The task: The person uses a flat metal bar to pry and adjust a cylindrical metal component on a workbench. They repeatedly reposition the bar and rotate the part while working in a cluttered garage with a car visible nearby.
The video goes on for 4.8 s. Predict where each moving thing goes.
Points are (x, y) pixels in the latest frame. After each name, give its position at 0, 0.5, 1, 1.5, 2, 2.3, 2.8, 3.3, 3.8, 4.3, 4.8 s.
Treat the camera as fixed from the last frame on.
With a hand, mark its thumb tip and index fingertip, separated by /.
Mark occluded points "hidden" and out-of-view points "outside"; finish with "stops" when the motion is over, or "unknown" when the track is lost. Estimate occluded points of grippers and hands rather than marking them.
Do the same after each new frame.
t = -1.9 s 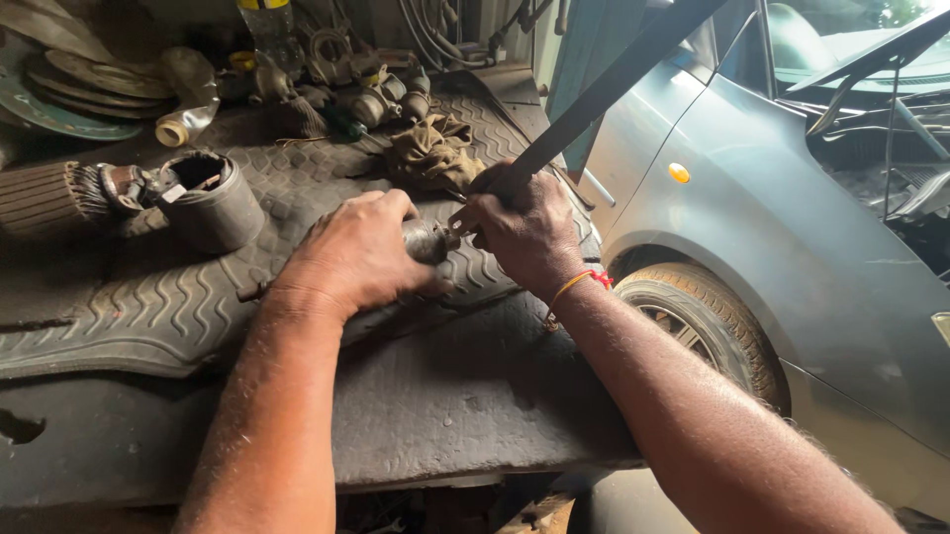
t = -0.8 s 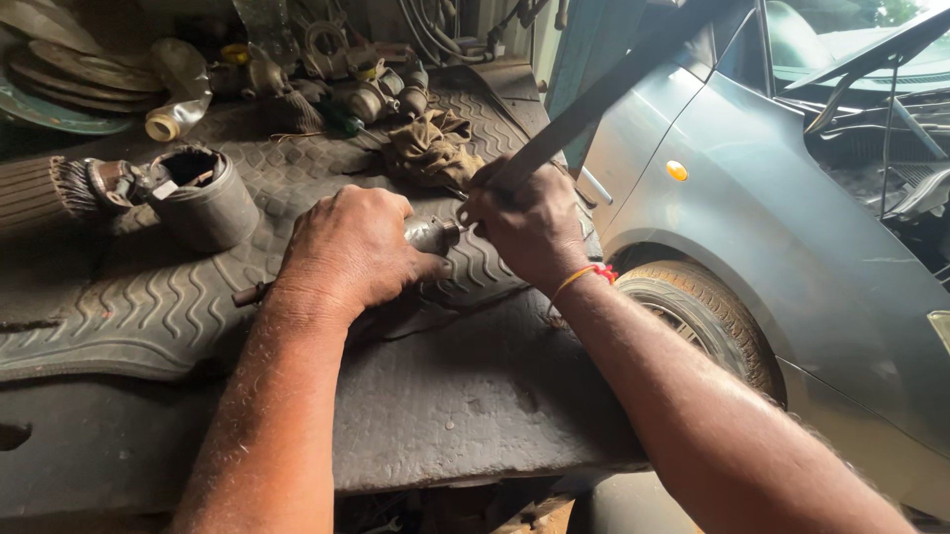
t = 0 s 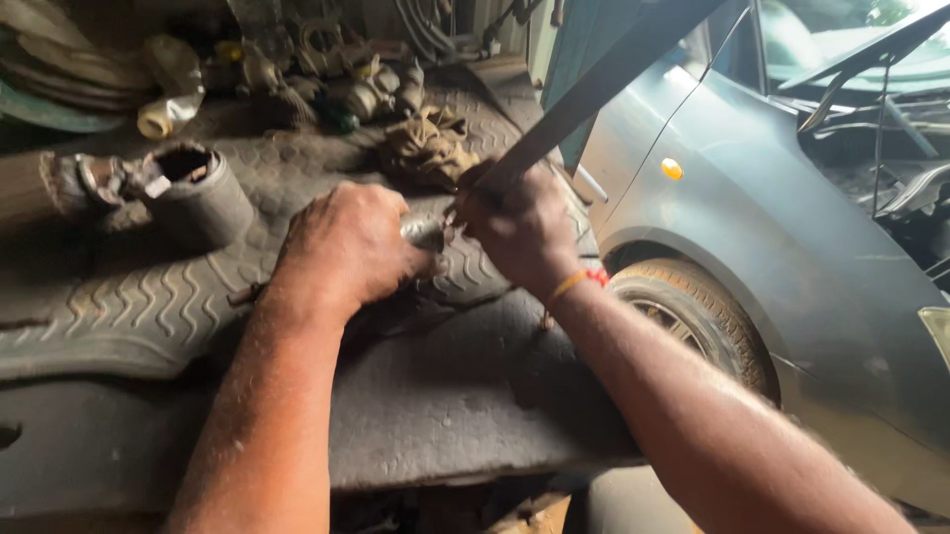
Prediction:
long flat metal bar: (589, 93) (594, 97) (601, 103) (613, 98) (587, 98) (581, 99) (593, 98) (592, 99) (598, 101) (624, 101) (621, 100)
left hand: (431, 266)/(408, 234) (437, 271)/(404, 238) (435, 274)/(395, 208) (436, 269)/(402, 227) (435, 271)/(403, 226) (432, 265)/(404, 226) (439, 269)/(403, 229) (446, 267)/(403, 232) (441, 262)/(404, 233) (445, 257)/(398, 235) (447, 286)/(398, 214)

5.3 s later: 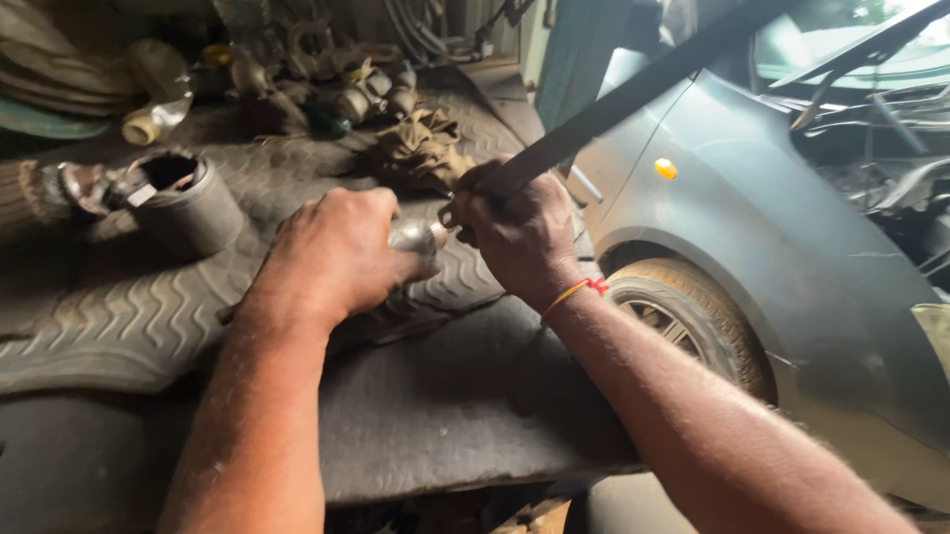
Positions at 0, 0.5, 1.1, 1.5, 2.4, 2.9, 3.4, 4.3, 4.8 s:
long flat metal bar: (617, 104) (603, 97) (590, 99) (583, 102) (602, 94) (584, 94) (606, 96) (601, 96) (590, 94)
left hand: (433, 269)/(390, 237) (432, 268)/(389, 233) (435, 268)/(391, 237) (433, 265)/(389, 236) (420, 269)/(384, 219) (421, 263)/(383, 234) (427, 268)/(385, 238) (425, 265)/(384, 241) (419, 269)/(378, 233)

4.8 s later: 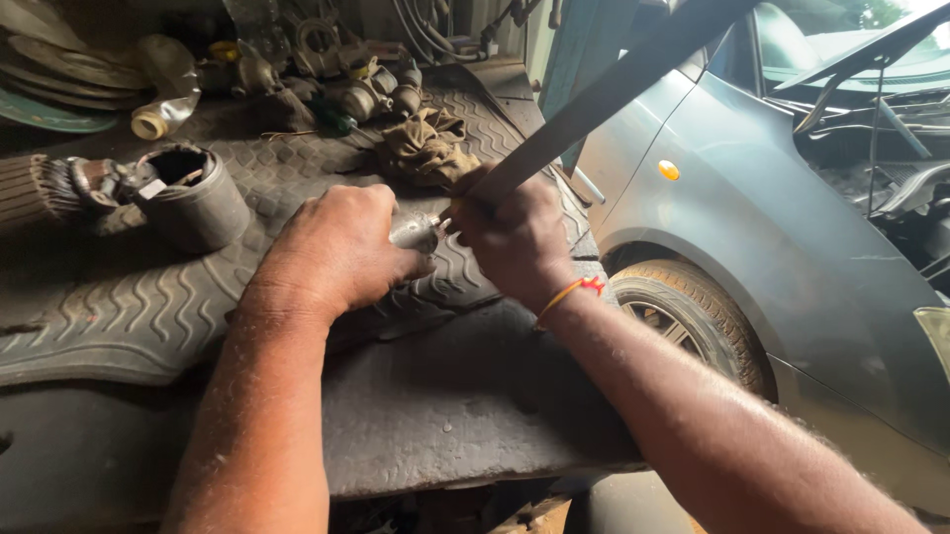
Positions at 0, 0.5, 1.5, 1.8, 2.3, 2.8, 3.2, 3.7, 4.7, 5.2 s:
long flat metal bar: (597, 98) (625, 99) (593, 99) (613, 96) (612, 98) (625, 99) (613, 105) (590, 107) (651, 98) (591, 103)
left hand: (425, 269)/(385, 233) (430, 267)/(393, 239) (435, 263)/(396, 239) (434, 262)/(390, 244) (434, 251)/(395, 241) (426, 278)/(383, 222) (429, 270)/(392, 238) (426, 265)/(396, 237) (428, 251)/(388, 245) (425, 254)/(387, 243)

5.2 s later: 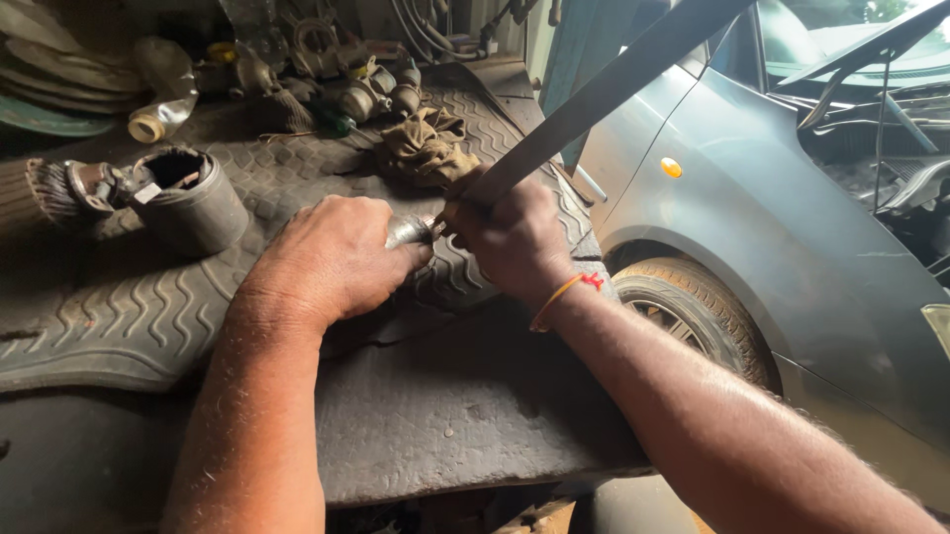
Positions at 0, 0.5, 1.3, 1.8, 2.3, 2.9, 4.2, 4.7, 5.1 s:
long flat metal bar: (591, 101) (601, 99) (650, 102) (645, 110) (603, 116) (625, 110) (570, 137) (620, 111) (624, 120)
cylindrical metal armature with shaft: (401, 233) (403, 234) (401, 235) (399, 233) (408, 246) (410, 248) (424, 246) (412, 245) (414, 241)
left hand: (423, 255)/(384, 245) (428, 258)/(387, 249) (427, 252)/(382, 249) (425, 256)/(391, 247) (431, 289)/(381, 225) (447, 304)/(382, 227) (432, 279)/(395, 257) (428, 282)/(391, 245) (434, 286)/(392, 250)
right hand: (451, 210)/(451, 205) (459, 201)/(455, 202) (501, 177)/(492, 178) (488, 178)/(484, 187) (476, 186)/(475, 191) (477, 182)/(474, 189) (464, 200)/(466, 203) (464, 205)/(465, 223) (468, 197)/(468, 222)

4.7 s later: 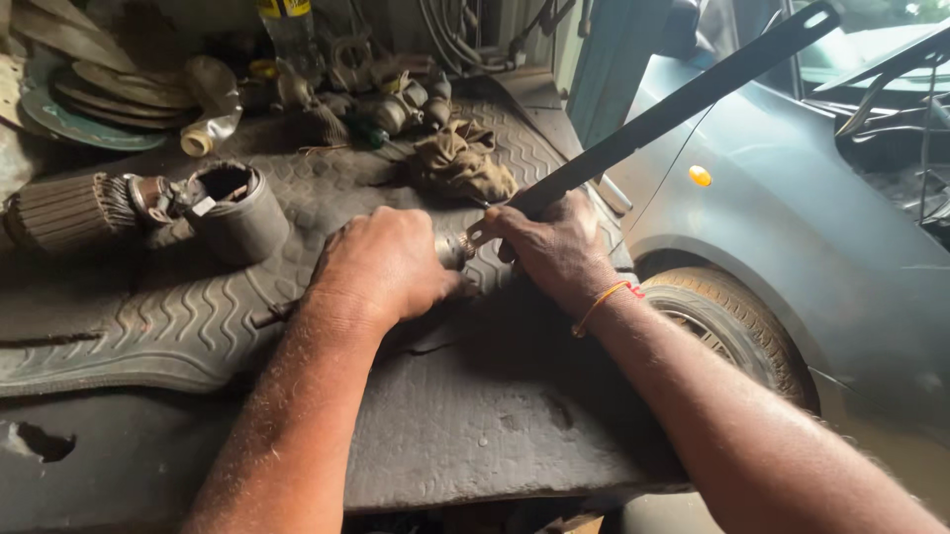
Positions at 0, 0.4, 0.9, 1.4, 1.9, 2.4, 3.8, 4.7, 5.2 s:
left hand: (459, 288)/(423, 252) (465, 293)/(423, 257) (467, 291)/(424, 259) (464, 289)/(426, 258) (456, 286)/(424, 261) (464, 295)/(412, 254) (456, 280)/(418, 256) (456, 280)/(409, 262) (452, 285)/(408, 237)
right hand: (496, 214)/(495, 232) (499, 206)/(498, 230) (491, 209)/(487, 229) (496, 202)/(497, 228) (492, 209)/(480, 231) (486, 219)/(488, 239) (486, 217)/(481, 234) (485, 209)/(473, 226) (491, 209)/(484, 226)

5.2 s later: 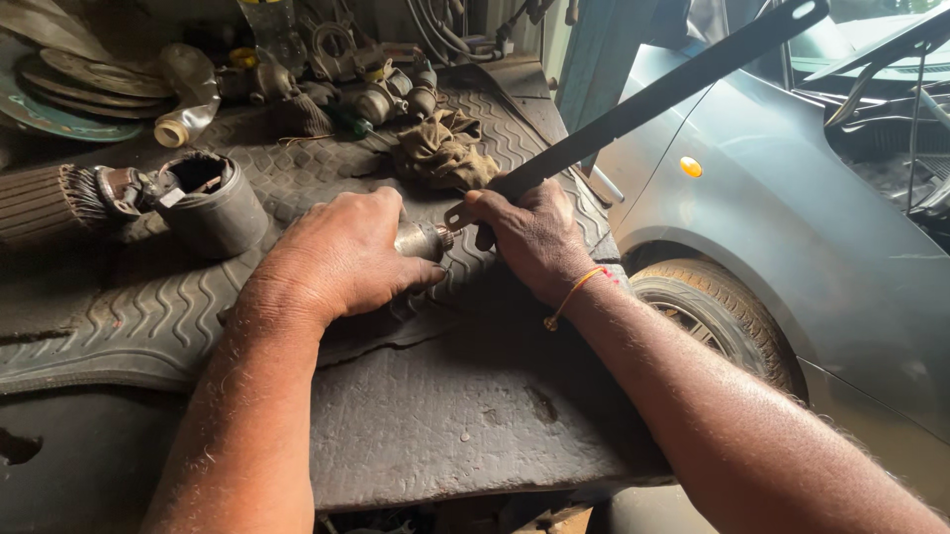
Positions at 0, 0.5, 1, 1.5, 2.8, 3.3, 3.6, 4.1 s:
left hand: (434, 277)/(389, 228) (427, 282)/(388, 232) (437, 266)/(389, 237) (440, 260)/(393, 252) (432, 267)/(387, 229) (438, 257)/(387, 242) (439, 259)/(391, 240) (435, 271)/(393, 234)

